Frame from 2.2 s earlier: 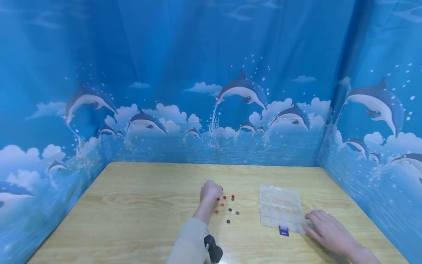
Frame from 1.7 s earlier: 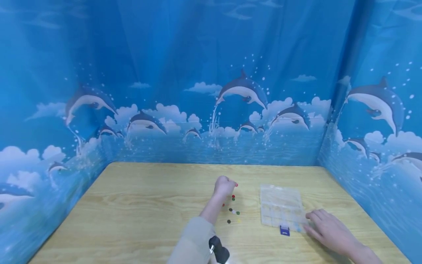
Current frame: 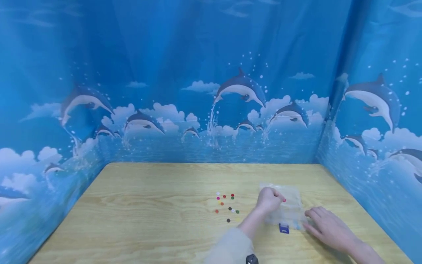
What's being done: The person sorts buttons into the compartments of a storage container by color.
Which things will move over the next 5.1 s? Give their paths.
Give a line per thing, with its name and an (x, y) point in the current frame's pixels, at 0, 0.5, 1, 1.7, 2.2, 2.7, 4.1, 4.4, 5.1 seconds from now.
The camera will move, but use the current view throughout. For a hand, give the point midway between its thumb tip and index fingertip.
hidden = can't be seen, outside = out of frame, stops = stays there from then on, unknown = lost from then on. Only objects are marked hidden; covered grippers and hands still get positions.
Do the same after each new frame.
pink button: (285, 201) (293, 206) (296, 209) hidden hidden hidden (293, 212) stops
left hand: (283, 201) (292, 206) (294, 211) (299, 211) (297, 212) (297, 204) (257, 176) (240, 173) (221, 180)

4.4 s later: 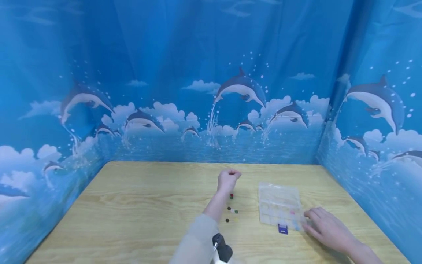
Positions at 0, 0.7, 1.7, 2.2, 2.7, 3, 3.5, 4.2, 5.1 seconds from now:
magenta button: (217, 198) (217, 198) (217, 198) (217, 198) (217, 199) (217, 198) (216, 195) (238, 188) (271, 198)
left hand: (240, 173) (220, 180) (214, 196) (216, 198) (216, 199) (215, 200) (213, 195) (237, 188) (271, 198)

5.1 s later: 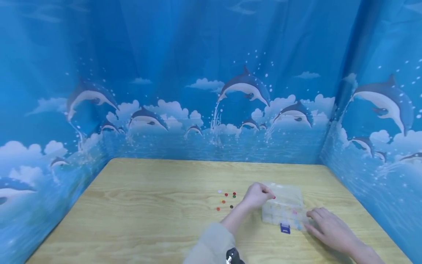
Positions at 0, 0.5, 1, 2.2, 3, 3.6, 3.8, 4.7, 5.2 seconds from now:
magenta button: (274, 197) (282, 201) (290, 205) (300, 210) hidden hidden hidden hidden hidden
left hand: (274, 197) (282, 200) (290, 204) (301, 211) (299, 210) (289, 195) (285, 191) (255, 179) (239, 179)

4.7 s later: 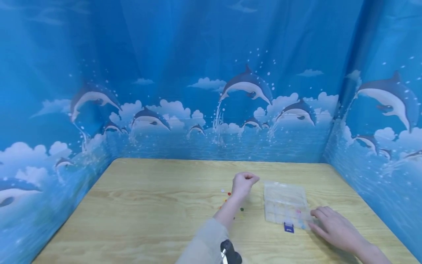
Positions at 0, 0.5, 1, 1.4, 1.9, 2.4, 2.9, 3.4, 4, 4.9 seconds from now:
red button: (237, 192) (237, 192) (237, 192) (237, 192) (237, 192) (238, 193) (237, 193) (237, 192) (236, 187) (256, 187)
left hand: (258, 178) (242, 177) (232, 183) (234, 188) (236, 192) (237, 193) (236, 194) (234, 193) (235, 188) (255, 187)

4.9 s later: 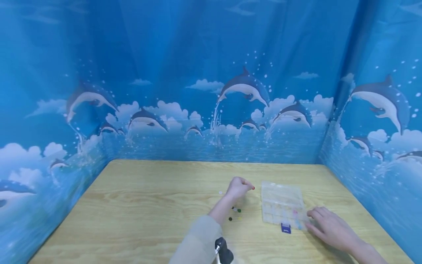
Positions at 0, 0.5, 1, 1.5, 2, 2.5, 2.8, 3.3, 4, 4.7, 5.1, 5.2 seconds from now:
red button: (253, 188) (265, 191) (281, 197) (290, 202) (290, 203) (292, 205) (291, 205) hidden hidden (288, 213) stops
left hand: (252, 188) (263, 191) (281, 196) (289, 201) (288, 204) (290, 207) (290, 207) (290, 204) (283, 194) (262, 185) (250, 183) (246, 183)

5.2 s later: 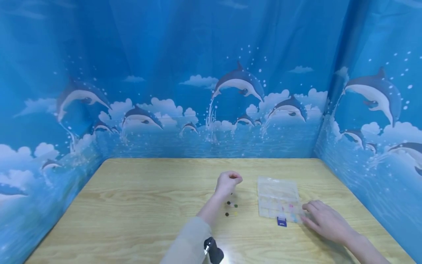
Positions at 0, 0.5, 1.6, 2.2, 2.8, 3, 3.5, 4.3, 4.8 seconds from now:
red button: (223, 191) (223, 191) (223, 191) (223, 191) (223, 191) (222, 190) (222, 188) (232, 185) (247, 186)
left hand: (241, 179) (228, 180) (221, 188) (222, 191) (221, 191) (220, 191) (220, 188) (229, 186) (246, 186)

